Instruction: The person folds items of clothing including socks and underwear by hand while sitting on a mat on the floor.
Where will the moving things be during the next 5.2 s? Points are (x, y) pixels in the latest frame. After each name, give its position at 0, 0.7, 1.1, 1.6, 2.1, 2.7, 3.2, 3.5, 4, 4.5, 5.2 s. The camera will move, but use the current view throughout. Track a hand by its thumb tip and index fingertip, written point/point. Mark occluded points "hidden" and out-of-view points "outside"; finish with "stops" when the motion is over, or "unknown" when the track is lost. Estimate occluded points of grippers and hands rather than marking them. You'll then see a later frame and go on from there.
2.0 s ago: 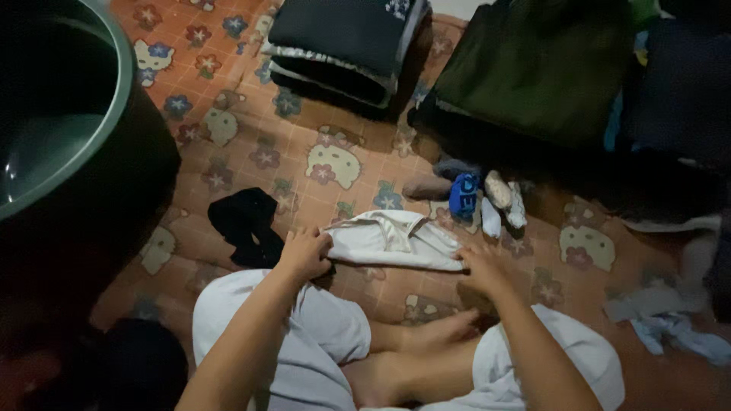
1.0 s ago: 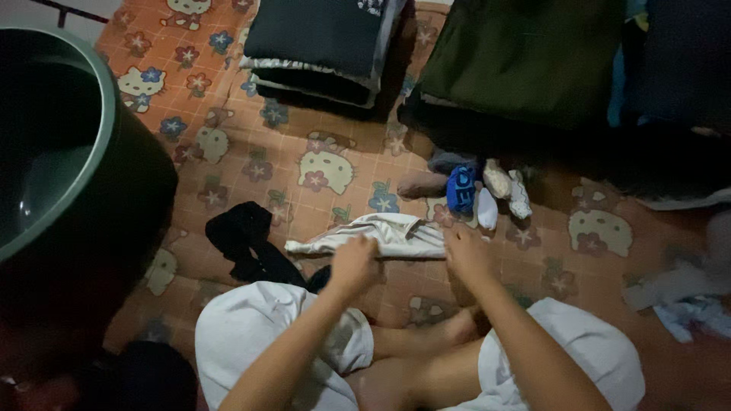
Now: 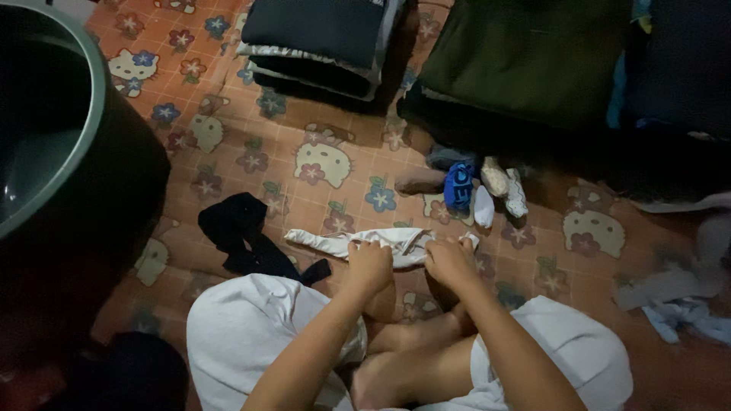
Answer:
white underwear: (391, 244) (366, 241) (377, 245) (381, 272) (397, 279) (394, 289) (380, 279) (374, 280) (393, 295) stops
left hand: (386, 261)/(385, 254) (409, 243)/(408, 238) (366, 248)/(372, 241) (385, 283)/(380, 265) (383, 298)/(370, 273) (388, 301)/(385, 287) (365, 287)/(378, 284) (357, 285)/(381, 281) (390, 309)/(394, 295) (387, 304)/(390, 286) (388, 304)/(395, 292)
right hand: (430, 255)/(430, 253) (429, 253)/(426, 240) (389, 268)/(400, 259) (381, 323)/(385, 305) (402, 286)/(404, 273) (383, 325)/(385, 289) (394, 299)/(399, 283) (394, 310)/(388, 294) (411, 298)/(396, 296) (403, 296)/(394, 280) (391, 314)/(411, 272)

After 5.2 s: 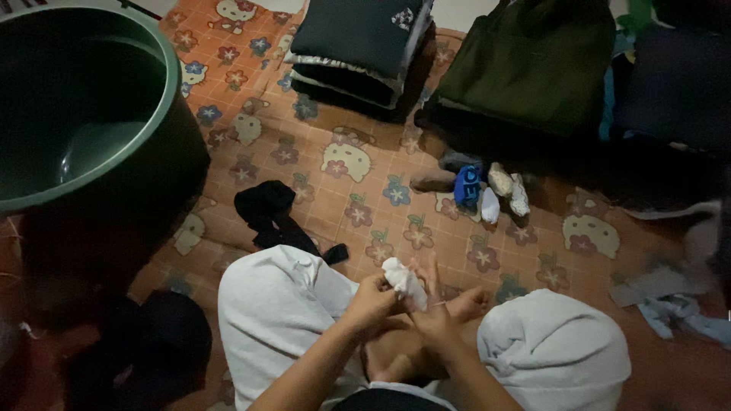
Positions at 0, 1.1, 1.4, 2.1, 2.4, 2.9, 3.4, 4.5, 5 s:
white underwear: (404, 282) (407, 295) (412, 296) (419, 297) (421, 299) (416, 301) (418, 294) (422, 288) (418, 305)
left hand: (404, 289)/(410, 279) (414, 309)/(404, 298) (409, 307)/(403, 292) (405, 306)/(403, 282) (406, 315)/(413, 299) (403, 303)/(408, 283) (402, 300)/(401, 274) (402, 296)/(407, 280) (405, 304)/(409, 285)
right hand: (406, 299)/(425, 263) (418, 309)/(415, 281) (431, 315)/(420, 279) (433, 310)/(425, 288) (441, 315)/(429, 283) (445, 321)/(426, 285) (434, 304)/(427, 282) (438, 297)/(434, 276) (435, 307)/(420, 280)

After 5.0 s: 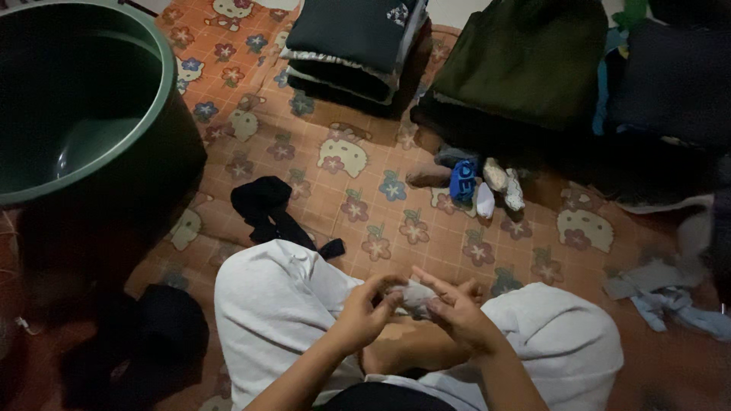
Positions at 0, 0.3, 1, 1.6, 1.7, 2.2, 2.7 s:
white underwear: (412, 298) (414, 291) (409, 281) (418, 286) (415, 280) (415, 248) (446, 213)
left hand: (400, 297)/(403, 278) (392, 297)/(399, 262) (397, 289)/(409, 289) (397, 298)/(409, 269) (394, 294)/(406, 262) (419, 272)/(418, 254) (429, 250)/(422, 222)
right hand: (429, 300)/(414, 274) (430, 306)/(419, 273) (439, 295)/(433, 266) (430, 292)/(422, 267) (427, 289)/(425, 264) (433, 258)/(441, 236) (438, 227)/(457, 212)

